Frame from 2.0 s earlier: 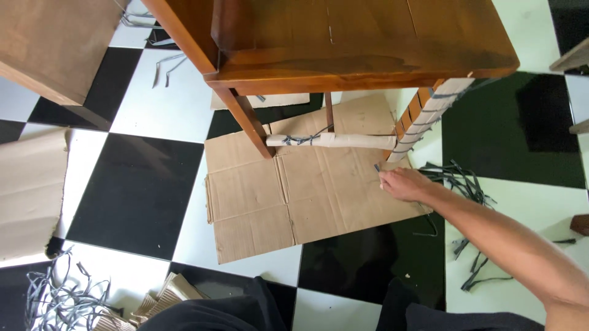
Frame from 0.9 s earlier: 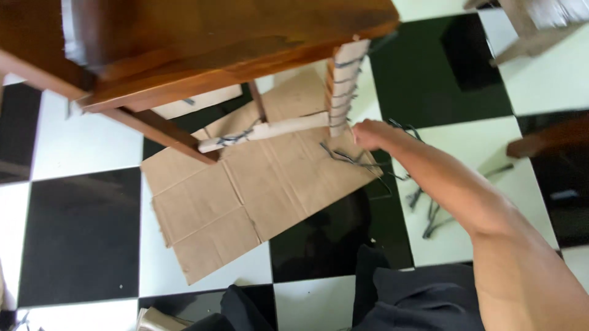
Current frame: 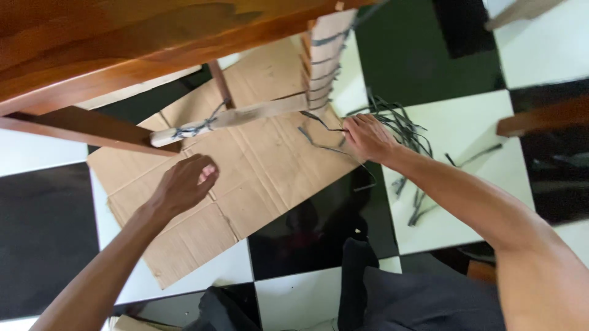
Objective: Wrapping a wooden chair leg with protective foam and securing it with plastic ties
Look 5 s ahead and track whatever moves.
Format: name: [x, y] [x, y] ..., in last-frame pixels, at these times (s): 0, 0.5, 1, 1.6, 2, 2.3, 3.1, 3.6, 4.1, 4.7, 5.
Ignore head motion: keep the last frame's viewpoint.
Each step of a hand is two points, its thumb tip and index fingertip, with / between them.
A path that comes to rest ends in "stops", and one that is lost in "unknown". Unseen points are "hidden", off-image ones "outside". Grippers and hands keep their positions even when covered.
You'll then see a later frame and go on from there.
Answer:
dark grey plastic tie: [335, 130] [274, 161] [276, 139] [263, 138] [264, 134] [268, 141] [249, 107] [251, 117] [259, 118] [261, 125] [255, 126]
left hand: [216, 174]/[214, 170] [241, 139]/[243, 129] [268, 119]/[263, 106] [260, 109]/[259, 103] [258, 108]/[249, 93] [258, 105]/[256, 107] [247, 117]/[248, 114] [245, 117]/[252, 115] [247, 119]/[258, 115] [240, 112]/[252, 111] [242, 107]/[245, 108]
right hand: [343, 134]/[346, 130] [272, 159]/[275, 161] [274, 136]/[273, 141] [253, 124]/[257, 126] [254, 121]/[259, 124] [256, 124]/[259, 126] [244, 83]/[249, 92] [248, 97]/[246, 83] [268, 124]/[270, 101] [262, 134]/[261, 141] [262, 149]/[261, 155]

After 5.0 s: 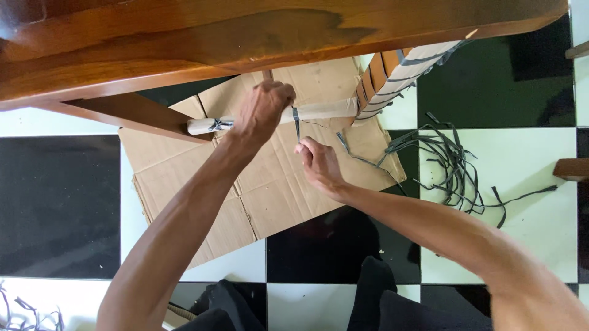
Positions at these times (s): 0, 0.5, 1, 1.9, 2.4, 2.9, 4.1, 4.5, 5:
dark grey plastic tie: [296, 121] [293, 114] [295, 115] [293, 115] [292, 114] [290, 114] [285, 101] [287, 101] [294, 115]
left hand: [285, 99]/[289, 101] [293, 116]/[293, 112] [292, 115]/[293, 111] [290, 113]/[291, 111] [287, 114]/[291, 112] [283, 111]/[286, 106] [294, 121]/[283, 115] [297, 116]/[294, 113] [294, 116]/[289, 117]
right hand: [301, 146]/[298, 152] [297, 107]/[304, 117] [306, 137]/[300, 137] [306, 153]/[295, 158] [306, 125]/[301, 117] [296, 117]/[298, 115] [289, 98]/[290, 102] [293, 100]/[296, 103] [298, 113]/[303, 113]

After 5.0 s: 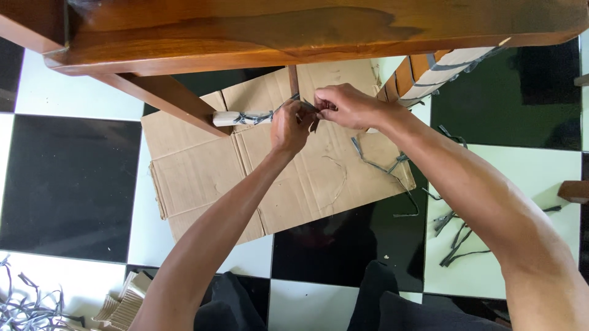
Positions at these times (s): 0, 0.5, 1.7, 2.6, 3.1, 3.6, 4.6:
left hand: [314, 115]/[308, 116] [308, 113]/[307, 98] [307, 116]/[304, 119] [304, 133]/[301, 134] [305, 134]/[301, 134] [304, 134]/[299, 137] [298, 104]/[296, 108]
right hand: [319, 112]/[323, 113] [321, 109]/[323, 107] [316, 95]/[318, 92] [319, 89]/[322, 87] [309, 102]/[312, 103] [308, 108]/[312, 107] [305, 112]/[310, 113]

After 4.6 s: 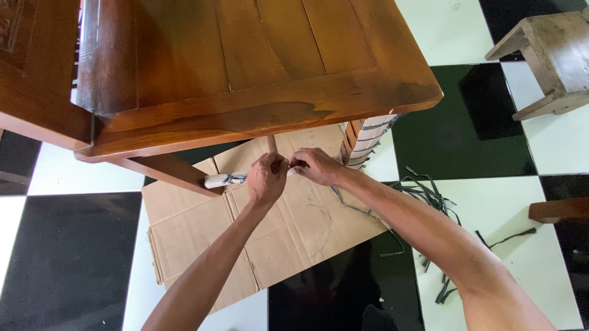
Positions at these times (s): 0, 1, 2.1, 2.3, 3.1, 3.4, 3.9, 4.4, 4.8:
dark grey plastic tie: [290, 165] [296, 164] [298, 171] [298, 172] [305, 170] stops
dark grey plastic tie: [365, 212] [365, 212] [365, 212] [365, 212] [365, 212] [365, 212] [359, 209] [354, 191] [325, 200]
left hand: [285, 162]/[284, 166] [292, 173]/[289, 158] [290, 165]/[295, 165] [291, 166]/[295, 163] [285, 176]/[287, 163] [247, 237]/[253, 228] [249, 268]/[254, 262] [304, 171]/[307, 166] [315, 169]/[313, 156]
right hand: [292, 168]/[296, 169] [295, 166]/[294, 165] [302, 166]/[300, 158] [304, 167]/[301, 161] [323, 200]/[323, 193] [362, 214]/[366, 212] [366, 208]/[363, 200] [354, 199]/[357, 196] [321, 183]/[319, 184]

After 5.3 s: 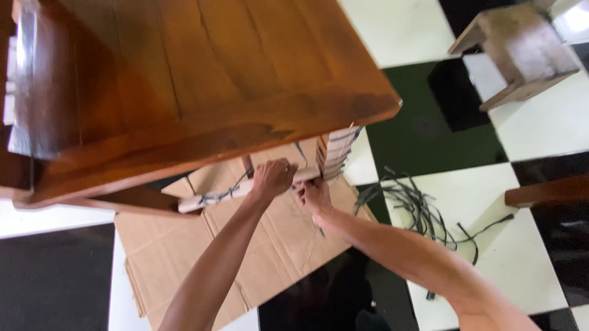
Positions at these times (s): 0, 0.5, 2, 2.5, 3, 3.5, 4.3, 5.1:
dark grey plastic tie: [306, 184] [302, 189] hidden [304, 165] [300, 167] [301, 168] [306, 174] [304, 175]
left hand: [292, 167]/[288, 175] [298, 167]/[295, 163] [300, 176]/[296, 177] [297, 170]/[296, 171] [299, 151]/[294, 157] [291, 156]/[292, 157] [299, 175]/[299, 172] [301, 172]/[305, 170]
right hand: [301, 184]/[297, 185] [298, 184]/[296, 185] [282, 128]/[275, 136] [291, 164]/[288, 160] [300, 187]/[307, 167] [294, 177]/[297, 165] [312, 188]/[308, 193] [306, 184]/[305, 177]

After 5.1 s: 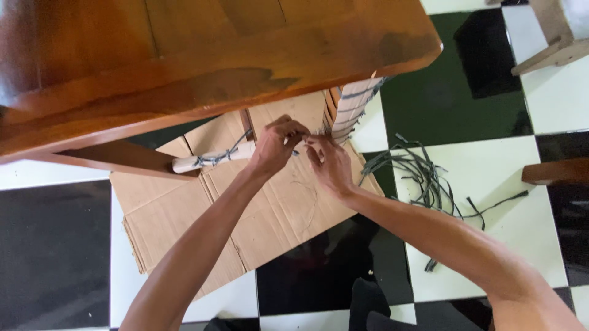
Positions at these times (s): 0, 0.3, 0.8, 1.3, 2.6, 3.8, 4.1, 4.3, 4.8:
left hand: [302, 136]/[307, 134] [301, 135]/[302, 131] [311, 141]/[313, 136] [304, 145]/[306, 143] [306, 124]/[303, 124] [299, 150]/[305, 139] [307, 132]/[304, 126] [312, 126]/[312, 123] [306, 120]/[306, 120]
right hand: [308, 149]/[307, 142] [308, 144]/[307, 141] [310, 142]/[307, 142] [310, 147]/[311, 147] [310, 144]/[316, 143] [318, 152]/[316, 150] [305, 147]/[303, 152] [305, 147]/[304, 154] [309, 151]/[310, 160]

